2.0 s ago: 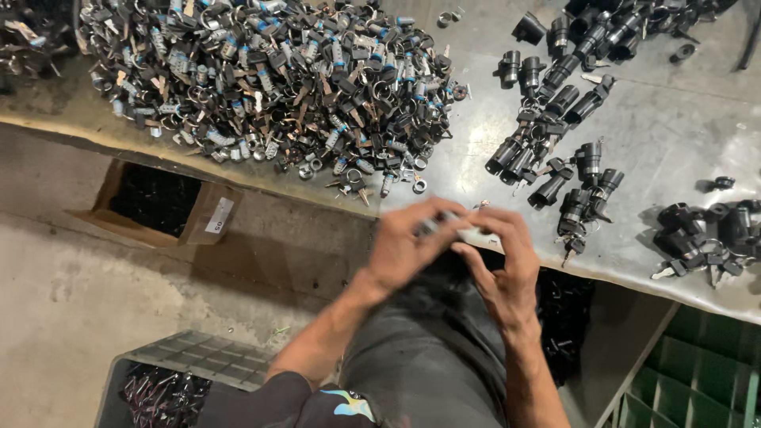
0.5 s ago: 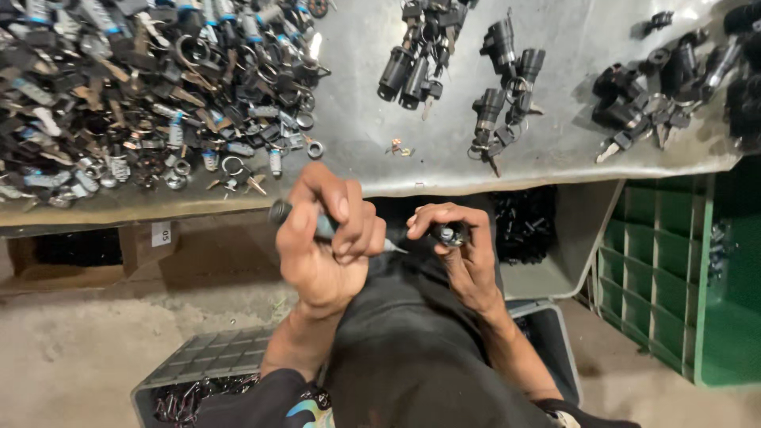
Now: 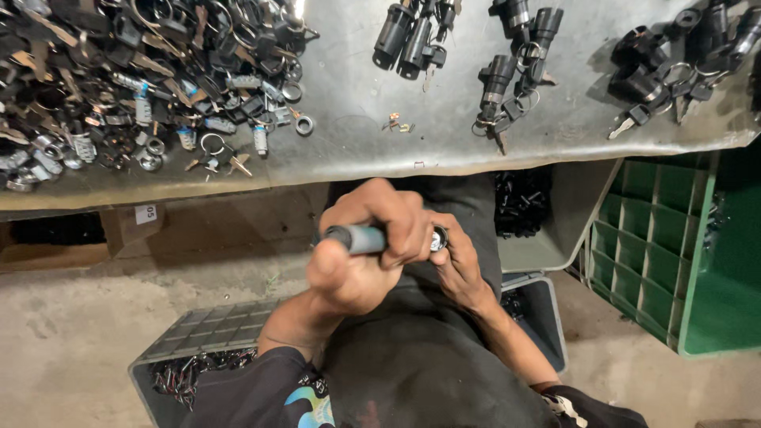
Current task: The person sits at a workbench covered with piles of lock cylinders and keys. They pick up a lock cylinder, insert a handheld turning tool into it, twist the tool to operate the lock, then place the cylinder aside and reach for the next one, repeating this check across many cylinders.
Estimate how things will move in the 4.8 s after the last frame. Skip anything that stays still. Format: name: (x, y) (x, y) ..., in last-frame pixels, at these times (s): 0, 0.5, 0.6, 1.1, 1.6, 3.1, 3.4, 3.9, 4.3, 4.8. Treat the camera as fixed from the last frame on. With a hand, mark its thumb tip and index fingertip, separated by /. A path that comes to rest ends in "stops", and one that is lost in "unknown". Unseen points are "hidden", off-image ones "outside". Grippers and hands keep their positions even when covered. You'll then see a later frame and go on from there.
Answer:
grey and teal screwdriver: (363, 239) (380, 229) (378, 230) (375, 231) (408, 224) (273, 194) (397, 213) (401, 213) (367, 217) (392, 213)
black lock cylinder with keys: (436, 239) (438, 247) (438, 248) (438, 248) (429, 260) (459, 195) (489, 221) hidden hidden hidden
bunch of three black lock cylinders: (514, 53) (514, 53) (514, 53) (514, 53) (514, 53) (514, 53) (514, 53) (514, 53) (513, 69) (514, 3)
left hand: (315, 252)/(388, 244) (344, 225)/(394, 241) (342, 225)/(392, 243) (343, 223)/(390, 244) (405, 202)/(403, 240) (298, 148)/(299, 146) (429, 192)/(429, 182) (438, 192)/(437, 185) (406, 193)/(404, 187) (426, 188)/(425, 181)
right hand: (435, 253)/(423, 220) (441, 265)/(421, 238) (440, 267)/(420, 237) (436, 264)/(418, 237) (421, 273)/(416, 247) (459, 211)/(456, 173) (486, 230)/(491, 205) (528, 184)/(552, 170) (461, 136)/(487, 98) (495, 39)/outside

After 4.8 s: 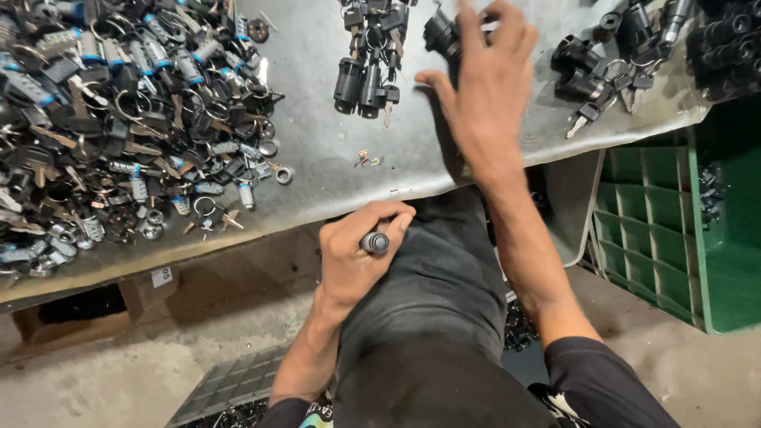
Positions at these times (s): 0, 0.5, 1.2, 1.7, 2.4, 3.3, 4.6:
grey and teal screwdriver: (375, 244) (351, 249) (358, 244) (431, 243) (420, 237) (402, 236) (390, 224)
bunch of three black lock cylinders: (452, 38) (470, 71) (558, 115) (513, 225) (557, 314) hidden hidden
bunch of black lock cylinders with keys: (644, 30) (644, 30) (644, 30) (644, 30) (644, 30) (644, 30) (671, 30)
left hand: (403, 215)/(400, 209) (381, 221)/(378, 215) (393, 221)/(391, 211) (464, 252)/(463, 213) (455, 236)/(454, 234) (434, 228)/(434, 229) (420, 216)/(419, 218)
right hand: (442, 71)/(468, 15) (475, 84)/(469, 57) (535, 121)/(559, 105) (526, 229)/(524, 209) (551, 297)/(555, 286) (567, 125)/(607, 88) (645, 34)/(689, 16)

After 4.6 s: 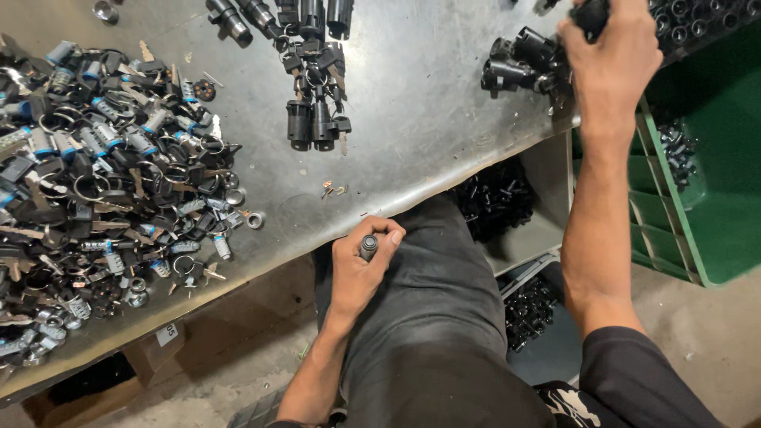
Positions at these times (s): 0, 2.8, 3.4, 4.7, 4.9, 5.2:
grey and teal screwdriver: (369, 246) hidden (449, 294) (439, 290) (430, 289) (431, 281)
bunch of black lock cylinders with keys: (590, 17) (456, 236) (478, 237) hidden hidden hidden
black lock cylinder with keys: (535, 48) (535, 48) (535, 48) (535, 48) (539, 56) (552, 54)
left hand: (395, 233)/(396, 234) outside (442, 297)/(475, 266) (437, 296)/(460, 271) (428, 293)/(448, 270) (426, 285)/(446, 262)
right hand: (569, 24)/(604, 1) (432, 240)/(426, 216) (466, 242)/(465, 210) (538, 92)/(537, 48) (528, 75)/(538, 39) (532, 68)/(547, 43)

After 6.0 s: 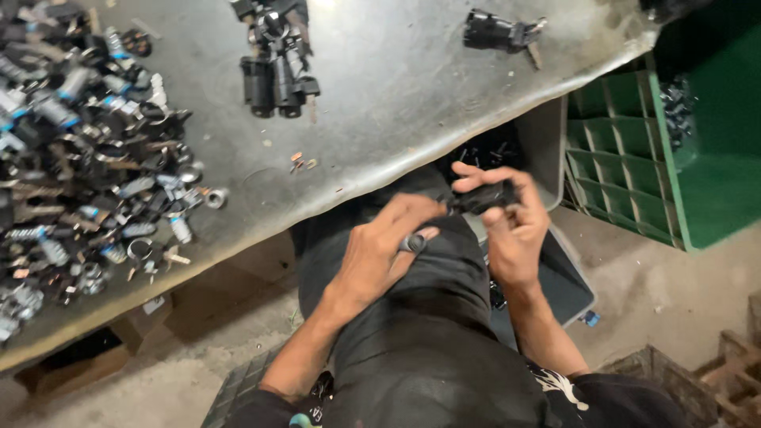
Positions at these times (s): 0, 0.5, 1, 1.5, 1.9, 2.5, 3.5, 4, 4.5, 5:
grey and teal screwdriver: (413, 244) (374, 252) (374, 273) (230, 334) (287, 294) (304, 280) (295, 285) (313, 277) (336, 294) hidden
black lock cylinder with keys: (485, 197) (416, 231) (409, 260) (396, 272) (399, 273) (415, 268) (459, 284) (462, 284) (467, 304) (458, 297)
left hand: (422, 243)/(436, 210) (402, 246)/(395, 231) (387, 256)/(382, 248) (141, 376)/(260, 332) (237, 312)/(320, 302) (269, 281)/(331, 291) (275, 295)/(349, 297) (298, 287)/(361, 302) (343, 293)/(372, 308) (373, 266)/(376, 291)
right hand: (486, 212)/(486, 174) (405, 248)/(395, 226) (390, 268)/(388, 257) (382, 281)/(375, 265) (386, 282)/(383, 268) (411, 282)/(404, 263) (461, 298)/(435, 267) (466, 301)/(441, 269) (456, 294)/(440, 271) (444, 301)/(426, 286)

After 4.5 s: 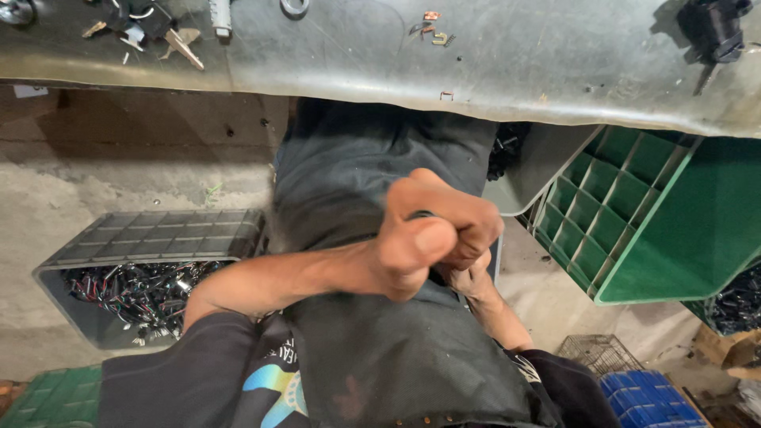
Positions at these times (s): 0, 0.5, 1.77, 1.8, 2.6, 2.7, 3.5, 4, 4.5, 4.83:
grey and teal screwdriver: (421, 218) hidden (421, 218) (420, 217) (417, 205) (418, 204) (448, 194) (412, 206) (408, 218) (444, 224)
black lock cylinder with keys: (445, 271) (434, 260) (440, 279) (440, 276) (437, 271) (437, 271) (428, 282) (430, 280) (428, 291) hidden
left hand: (455, 226)/(444, 252) (490, 210)/(451, 234) (449, 221)/(447, 252) (446, 220)/(445, 252) (443, 204)/(439, 247) (441, 207)/(442, 246) (469, 204)/(439, 244) (436, 212)/(429, 254) (429, 220)/(429, 255) (470, 232)/(428, 267)
right hand: (443, 258)/(436, 229) (420, 258)/(412, 235) (436, 278)/(423, 245) (437, 278)/(424, 245) (428, 277)/(418, 252) (426, 281)/(418, 251) (414, 286)/(406, 264) (417, 282)/(411, 261) (426, 280)/(414, 267) (465, 248)/(463, 239)

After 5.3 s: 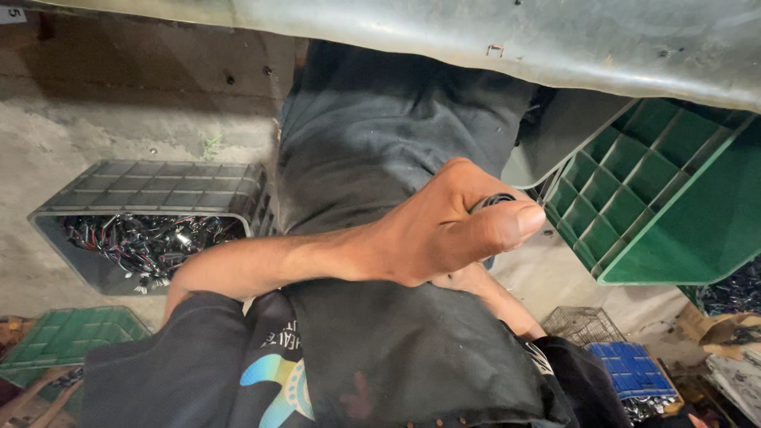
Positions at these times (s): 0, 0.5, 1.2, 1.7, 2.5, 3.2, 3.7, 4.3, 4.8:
grey and teal screwdriver: (492, 204) (478, 197) (486, 199) (445, 214) (331, 166) outside hidden (476, 137) (461, 120)
black lock cylinder with keys: hidden hidden hidden hidden (505, 208) hidden outside (522, 136) hidden
left hand: (529, 217)/(457, 242) (504, 211)/(463, 250) (514, 216)/(450, 238) (459, 238)/(438, 269) (418, 163)/(377, 170) outside unknown
right hand: (520, 223)/(506, 213) (411, 227)/(418, 238) (411, 253)/(416, 250) (421, 263)/(423, 252) (541, 224)/(490, 197) unknown

